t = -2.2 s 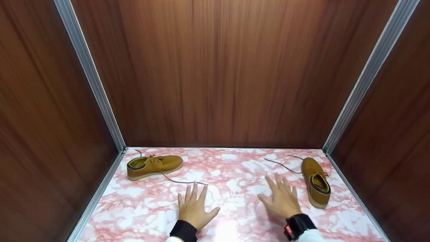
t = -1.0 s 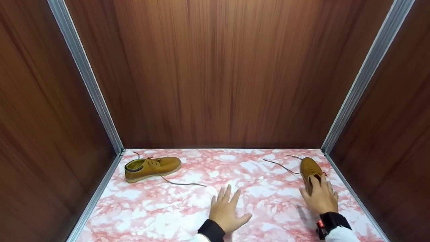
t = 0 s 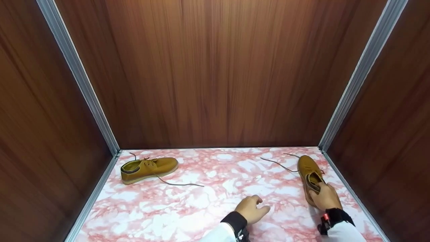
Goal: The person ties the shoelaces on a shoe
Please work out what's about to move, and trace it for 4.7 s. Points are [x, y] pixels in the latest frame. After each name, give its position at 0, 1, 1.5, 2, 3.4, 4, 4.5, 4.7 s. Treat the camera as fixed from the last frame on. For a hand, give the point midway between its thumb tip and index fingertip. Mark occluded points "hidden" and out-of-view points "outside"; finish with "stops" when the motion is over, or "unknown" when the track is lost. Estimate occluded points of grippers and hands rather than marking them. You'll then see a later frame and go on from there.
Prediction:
tan leather shoe: [312, 177] [280, 178] [261, 184] [246, 190] [227, 208] stops
brown shoelace: [292, 171] [278, 168] [259, 175] [246, 183] [228, 201] stops
left hand: [270, 202] [266, 187] [263, 186] [250, 190] [217, 201] stops
right hand: [316, 185] [291, 194] [273, 202] [259, 210] [246, 202] [250, 190] [245, 197] [245, 197]

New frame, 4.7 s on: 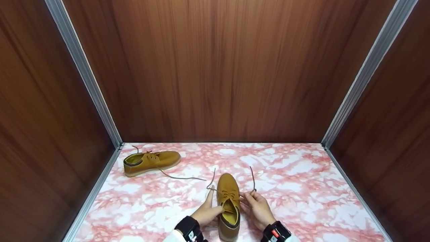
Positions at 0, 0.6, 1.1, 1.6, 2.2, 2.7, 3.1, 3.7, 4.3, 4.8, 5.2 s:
brown shoelace: [230, 195] [230, 195] [229, 194] [229, 195] [228, 195] [228, 195] [229, 195] [231, 194] [232, 193] [237, 192] [237, 190]
left hand: [221, 196] [226, 198] [224, 192] [221, 190] [219, 178] [220, 173] [226, 166] [229, 183] [231, 184] [234, 186] [236, 190]
right hand: [248, 192] [247, 192] [247, 193] [246, 194] [249, 190] [257, 181] [261, 178] [261, 181] [260, 173] [254, 166] [249, 163]

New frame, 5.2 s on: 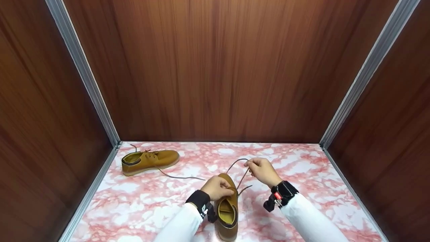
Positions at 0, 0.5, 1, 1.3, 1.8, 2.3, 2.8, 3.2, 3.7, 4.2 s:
left hand: [235, 190] [240, 191] [234, 190] [232, 189] [232, 190] [231, 188] [231, 188] [229, 185] stops
right hand: [249, 163] [236, 160] [242, 155] [252, 167] [245, 195] [242, 199] [245, 199] [248, 196] [249, 196] [249, 190]

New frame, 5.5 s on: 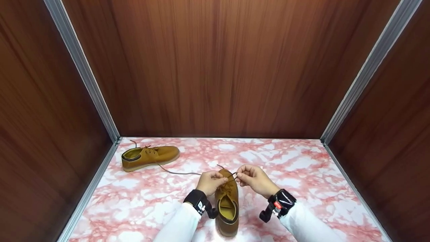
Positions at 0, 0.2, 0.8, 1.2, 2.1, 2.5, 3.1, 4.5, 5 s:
left hand: [229, 177] [228, 178] [225, 180] [223, 182] [223, 183] [223, 183] [222, 185] [221, 184] [223, 176]
right hand: [240, 174] [238, 177] [236, 182] [232, 185] [242, 183] [236, 182] [232, 186] [247, 165] [243, 166]

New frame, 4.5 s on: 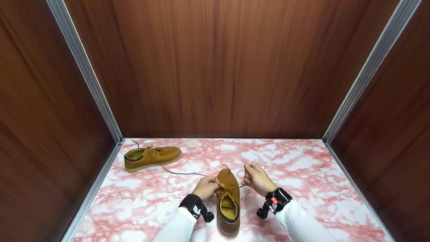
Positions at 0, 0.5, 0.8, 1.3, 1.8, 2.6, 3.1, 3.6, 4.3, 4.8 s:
left hand: [222, 184] [224, 176] [223, 172] [222, 170] [221, 165] [221, 168] [217, 167] [215, 170] stops
right hand: [248, 165] [245, 166] [240, 168] [246, 169] [239, 168] [244, 164] [249, 165] [251, 169] [255, 175] [254, 176]

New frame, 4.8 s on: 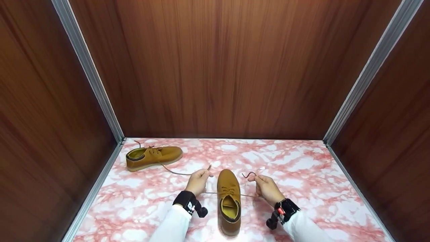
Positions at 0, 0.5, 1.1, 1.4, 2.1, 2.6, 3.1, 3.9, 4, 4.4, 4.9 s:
left hand: [214, 172] [221, 169] [219, 180] [216, 184] [215, 185] [215, 184] [216, 186] stops
right hand: [254, 176] [254, 176] [255, 178] [258, 178] [256, 170] [252, 165] [246, 162] [227, 165] [229, 165] [235, 172] [229, 189]

